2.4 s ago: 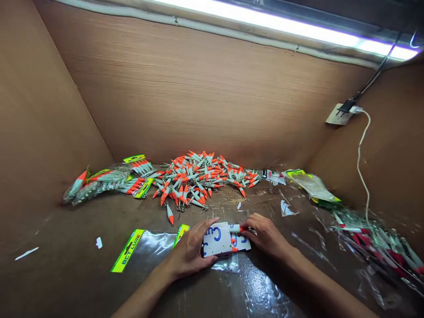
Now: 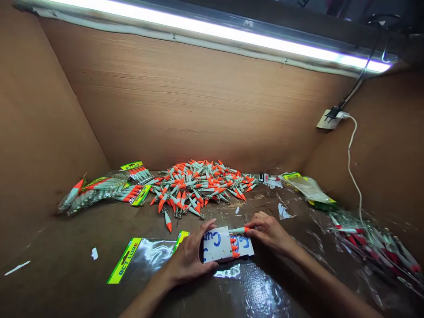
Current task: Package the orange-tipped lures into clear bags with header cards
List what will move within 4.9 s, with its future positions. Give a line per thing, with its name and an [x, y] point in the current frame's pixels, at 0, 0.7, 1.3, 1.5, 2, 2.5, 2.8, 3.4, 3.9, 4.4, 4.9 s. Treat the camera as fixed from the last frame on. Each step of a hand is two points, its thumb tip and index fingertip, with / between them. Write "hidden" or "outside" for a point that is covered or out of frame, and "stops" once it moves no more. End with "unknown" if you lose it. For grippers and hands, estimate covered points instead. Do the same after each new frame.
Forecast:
white cardboard sleeve with blue lettering: [226, 245] [224, 249] [224, 250] [224, 250] [226, 246] [222, 247] [217, 246] [255, 246] [268, 239] [290, 271] [284, 266]
clear bag with yellow header card: [184, 238] [184, 238] [184, 238] [184, 238] [184, 238] [184, 238] [184, 238] [211, 259] [211, 236] [222, 252] [212, 265]
orange-tipped white lure: [239, 231] [231, 239] [231, 240] [231, 240] [233, 236] [232, 239] hidden hidden hidden hidden hidden
orange-tipped white lure: hidden hidden [220, 187] [227, 193] [247, 229] [229, 233] hidden hidden hidden hidden hidden
left hand: [212, 266]/[215, 222] [210, 273]/[213, 224] [211, 273]/[213, 224] [211, 272]/[214, 225] [213, 266]/[215, 221] [212, 267]/[218, 229] [211, 262]/[216, 229] [203, 248]/[205, 239] [195, 229]/[202, 222] [207, 242]/[219, 239] [222, 252]/[217, 258]
right hand: [247, 230]/[244, 230] [223, 190]/[221, 192] [220, 186]/[218, 186] [232, 194]/[229, 195] [257, 230]/[257, 234] [231, 233]/[230, 231] [228, 261]/[218, 223] [255, 264]/[251, 234] [272, 256]/[271, 228] [307, 298]/[292, 253] [310, 294]/[291, 255]

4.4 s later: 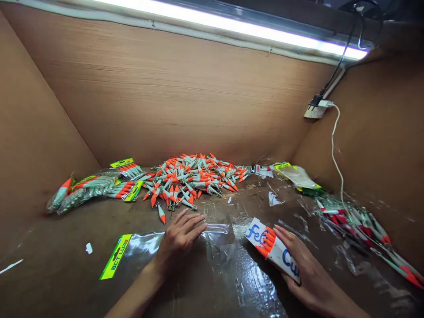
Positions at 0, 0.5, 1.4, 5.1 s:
white cardboard sleeve with blue lettering: [275, 250] [268, 245] [241, 261] hidden
clear bag with yellow header card: [212, 238] [202, 249] [195, 249] hidden
left hand: [198, 230]/[209, 227] [211, 238]/[208, 244] [230, 273]/[224, 258] unknown
right hand: [290, 272]/[276, 234] [291, 268]/[274, 235] [267, 286]/[245, 238] [251, 231]/[248, 206]

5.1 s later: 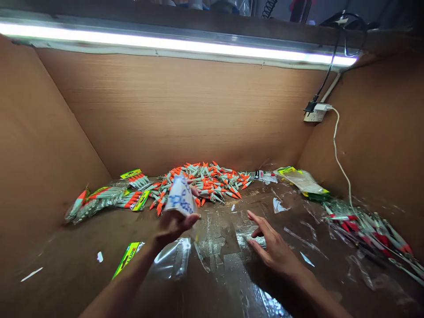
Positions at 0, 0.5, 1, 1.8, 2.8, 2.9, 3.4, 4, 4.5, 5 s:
white cardboard sleeve with blue lettering: hidden hidden [166, 196] [166, 211] [178, 219] [179, 221] [195, 227] [242, 193] [263, 200] [263, 200]
clear bag with yellow header card: hidden hidden [197, 221] [200, 256] [193, 261] [192, 263] [199, 264] [207, 267] [211, 257] [216, 244]
right hand: [253, 239]/[249, 213] [252, 244]/[245, 218] [253, 246]/[244, 220] [218, 235]/[213, 241] [203, 249]/[202, 245] [203, 246]/[202, 249] [199, 214]/[193, 190] [241, 182]/[243, 170] [214, 256]/[215, 256] [221, 238]/[226, 239]

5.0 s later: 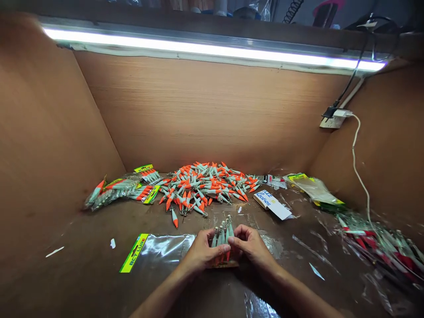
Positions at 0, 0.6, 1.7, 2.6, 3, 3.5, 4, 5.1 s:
clear bag with yellow header card: [223, 243] [221, 251] [215, 266] [212, 268] [210, 268] [211, 266] [210, 269] [207, 265]
left hand: [231, 246]/[230, 239] [232, 257]/[226, 244] [227, 247]/[232, 243] [211, 258]/[213, 248] [211, 253]/[213, 250] [210, 249]/[212, 246] [209, 255]/[218, 241] [214, 289]/[212, 247]
right hand: [229, 238]/[233, 240] [241, 229]/[236, 218] [242, 249]/[236, 245] [236, 262]/[232, 258] [233, 265]/[230, 263] [231, 252]/[225, 252] [229, 253]/[223, 251] [228, 264]/[224, 264]

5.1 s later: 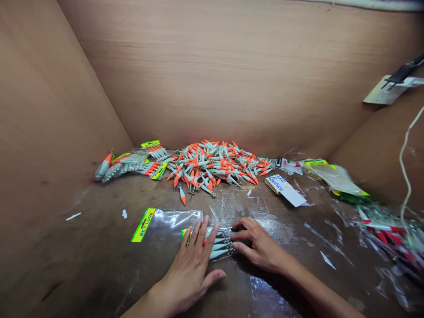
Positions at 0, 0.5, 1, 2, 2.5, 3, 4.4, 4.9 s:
clear bag with yellow header card: [213, 243] [212, 248] [233, 233] [236, 230] [234, 239] [237, 250] [229, 243] [240, 245]
left hand: [220, 265]/[218, 228] [218, 246]/[214, 230] [240, 220]/[234, 216] [239, 223]/[237, 218] [243, 229]/[240, 226] [241, 219]/[245, 221] [222, 203]/[229, 201] [235, 214]/[238, 206]
right hand: [235, 245]/[231, 244] [248, 217]/[248, 206] [244, 222]/[237, 218] [241, 223]/[240, 226] [250, 212]/[245, 208] [248, 216]/[250, 223] [356, 163]/[337, 174] [243, 211]/[242, 213]

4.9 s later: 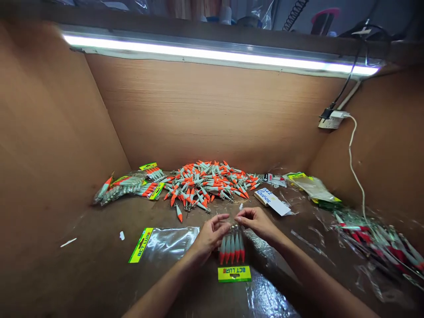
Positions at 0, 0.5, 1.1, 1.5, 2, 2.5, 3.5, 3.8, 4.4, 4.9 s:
white cardboard sleeve with blue lettering: [272, 201] [272, 201] [272, 201] [272, 201] [272, 201] [272, 201] [263, 207] [226, 238] [221, 238] [217, 237]
clear bag with yellow header card: [232, 247] [230, 243] [226, 246] [223, 246] [220, 250] [220, 252] [146, 235] [128, 231] stops
tangled pair of orange-tipped lures: hidden hidden hidden hidden hidden hidden hidden hidden [212, 171] [223, 165]
left hand: [227, 222]/[230, 216] [231, 232]/[229, 234] [231, 220]/[229, 224] [225, 219]/[219, 222] [222, 237]/[226, 218] [216, 261]/[220, 227] unknown
right hand: [234, 220]/[234, 223] [239, 213]/[238, 218] [235, 218]/[236, 223] [231, 219]/[230, 221] [233, 226]/[227, 225] [244, 248]/[230, 239] [268, 210]/[264, 216] [244, 219]/[244, 228] [213, 175]/[218, 176] [227, 169]/[229, 171]

